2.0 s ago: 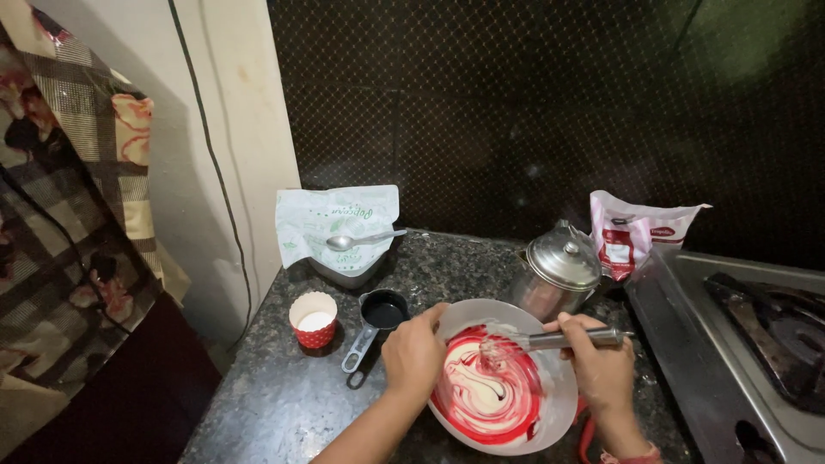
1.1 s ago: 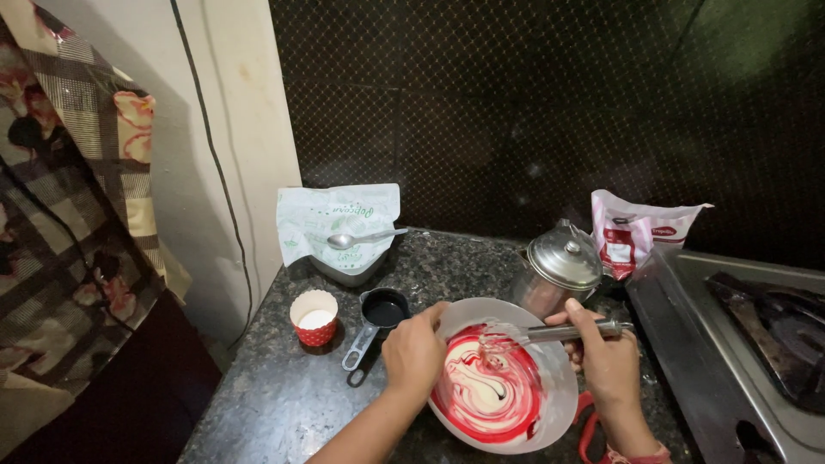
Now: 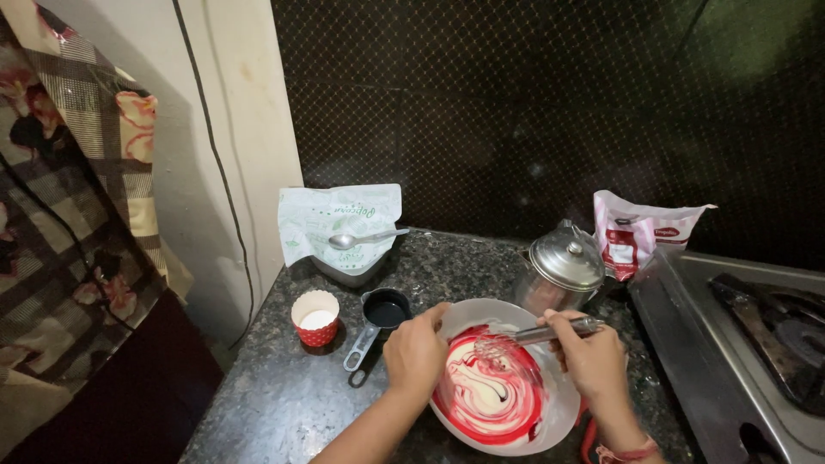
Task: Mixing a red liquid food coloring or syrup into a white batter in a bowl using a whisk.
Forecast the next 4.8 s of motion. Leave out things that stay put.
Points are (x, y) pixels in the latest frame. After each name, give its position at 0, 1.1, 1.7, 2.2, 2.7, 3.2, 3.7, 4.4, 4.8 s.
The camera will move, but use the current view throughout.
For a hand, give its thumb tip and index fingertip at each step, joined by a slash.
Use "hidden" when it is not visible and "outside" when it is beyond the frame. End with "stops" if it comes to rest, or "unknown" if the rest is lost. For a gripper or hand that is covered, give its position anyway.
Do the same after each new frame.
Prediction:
metal wire whisk: (534, 335) (509, 345) (512, 361) (523, 371) (537, 380) (562, 372) (568, 353) (538, 330) (513, 339)
right hand: (553, 313)/(542, 323) (525, 326)/(517, 333) (532, 339)/(524, 347) (545, 342)/(532, 353) (557, 348)/(547, 360) (582, 341)/(573, 353) (587, 327)/(575, 336) (554, 312)/(551, 318) (526, 325)/(520, 333)

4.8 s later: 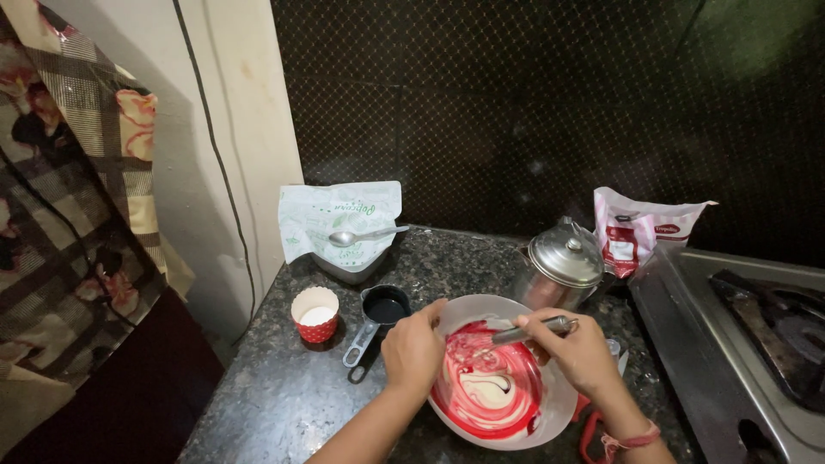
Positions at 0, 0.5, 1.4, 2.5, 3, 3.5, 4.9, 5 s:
metal wire whisk: (512, 335) (534, 367) (518, 347) (544, 352) (526, 353) (562, 333) (558, 336) (543, 345)
right hand: (524, 321)/(519, 328) (557, 341)/(545, 348) (533, 327)/(527, 333) (560, 327)/(550, 337) (545, 332)/(534, 337) (596, 306)/(579, 314) (588, 310)/(573, 318) (565, 324)/(552, 330)

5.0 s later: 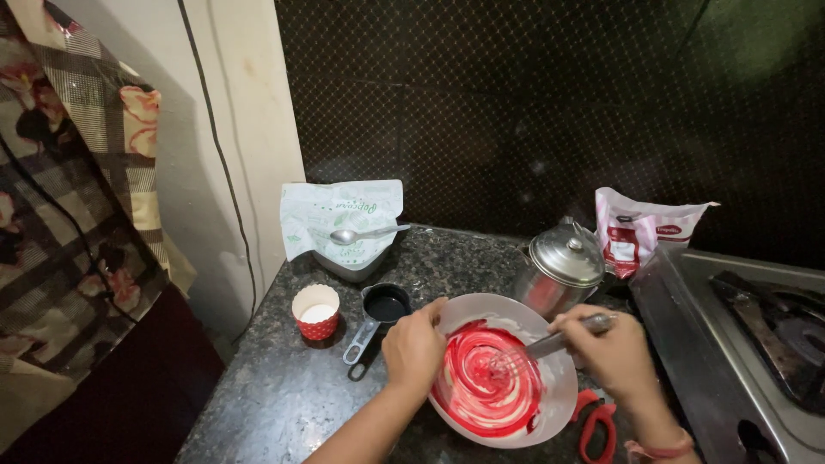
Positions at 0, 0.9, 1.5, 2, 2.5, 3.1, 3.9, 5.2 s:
metal wire whisk: (545, 345) (488, 367) (529, 342) (499, 369) (530, 338) (484, 351) (556, 371) (553, 396)
right hand: (567, 324)/(554, 330) (495, 345)/(494, 361) (525, 322)/(534, 324) (505, 351)/(500, 363) (532, 320)/(534, 331) (490, 341)/(486, 342) (556, 359)/(554, 362) (554, 375)/(545, 386)

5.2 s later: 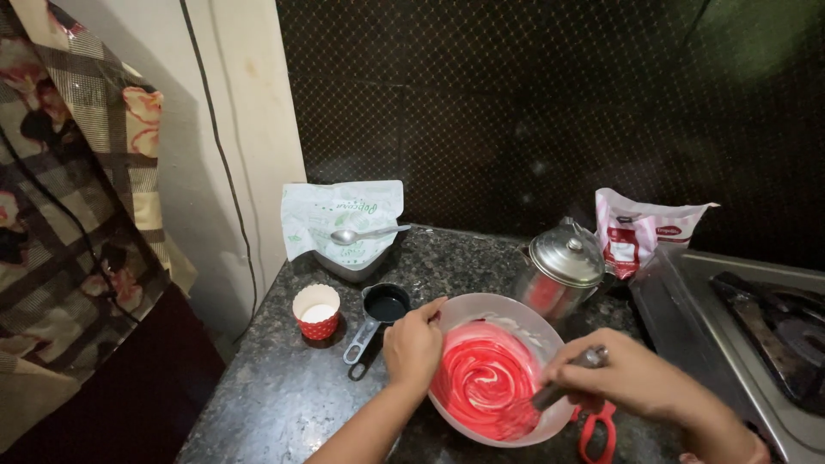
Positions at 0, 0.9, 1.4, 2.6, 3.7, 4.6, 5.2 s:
metal wire whisk: (552, 393) (495, 372) (542, 352) (505, 350) (502, 367) (507, 351) (549, 389)
right hand: (553, 371)/(544, 382) (505, 361)/(492, 363) (540, 341)/(543, 347) (510, 343)/(503, 342) (510, 362)/(499, 361) (507, 344)/(506, 345) (551, 377)/(546, 384)

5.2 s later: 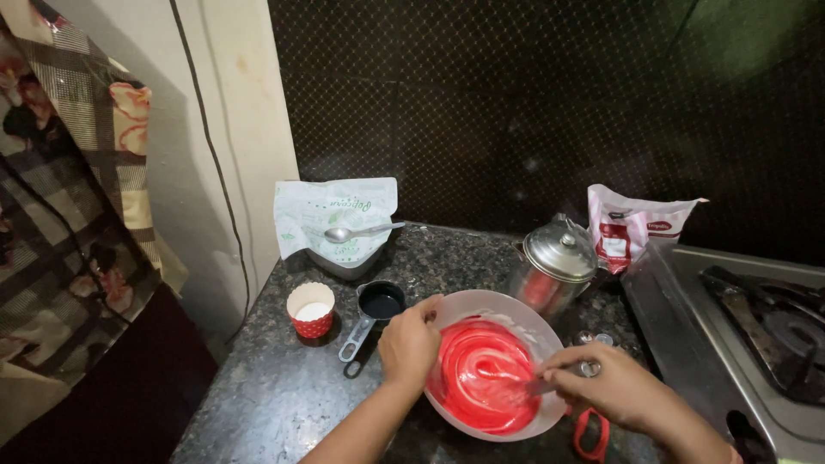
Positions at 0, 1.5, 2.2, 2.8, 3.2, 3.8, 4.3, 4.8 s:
metal wire whisk: (544, 384) (496, 353) (544, 375) (486, 342) (514, 396) (511, 333) (517, 398) (531, 329)
right hand: (546, 373)/(540, 379) (498, 348)/(491, 347) (552, 361)/(548, 367) (494, 339)/(482, 337) (513, 388)/(507, 388) (514, 326)/(511, 326) (527, 400)/(512, 393) (536, 326)/(532, 325)

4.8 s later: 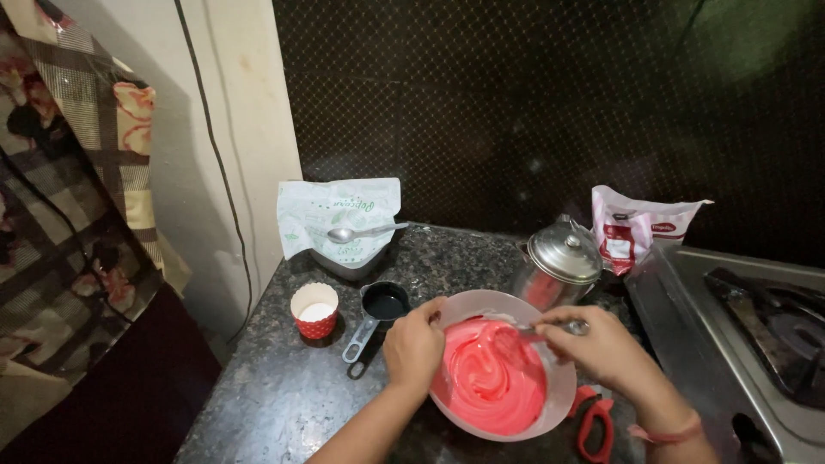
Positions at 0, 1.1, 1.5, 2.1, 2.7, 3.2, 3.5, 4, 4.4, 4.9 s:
metal wire whisk: (536, 331) (547, 342) (487, 350) (501, 348) (506, 380) (553, 387) (502, 372) (551, 399) (513, 350) (514, 393)
right hand: (541, 328)/(537, 327) (544, 338)/(546, 339) (493, 353)/(479, 345) (505, 361)/(492, 341) (518, 370)/(504, 373) (558, 363)/(559, 379) (526, 359)/(505, 362) (559, 372)/(555, 388) (525, 354)/(517, 343) (516, 381)/(513, 391)

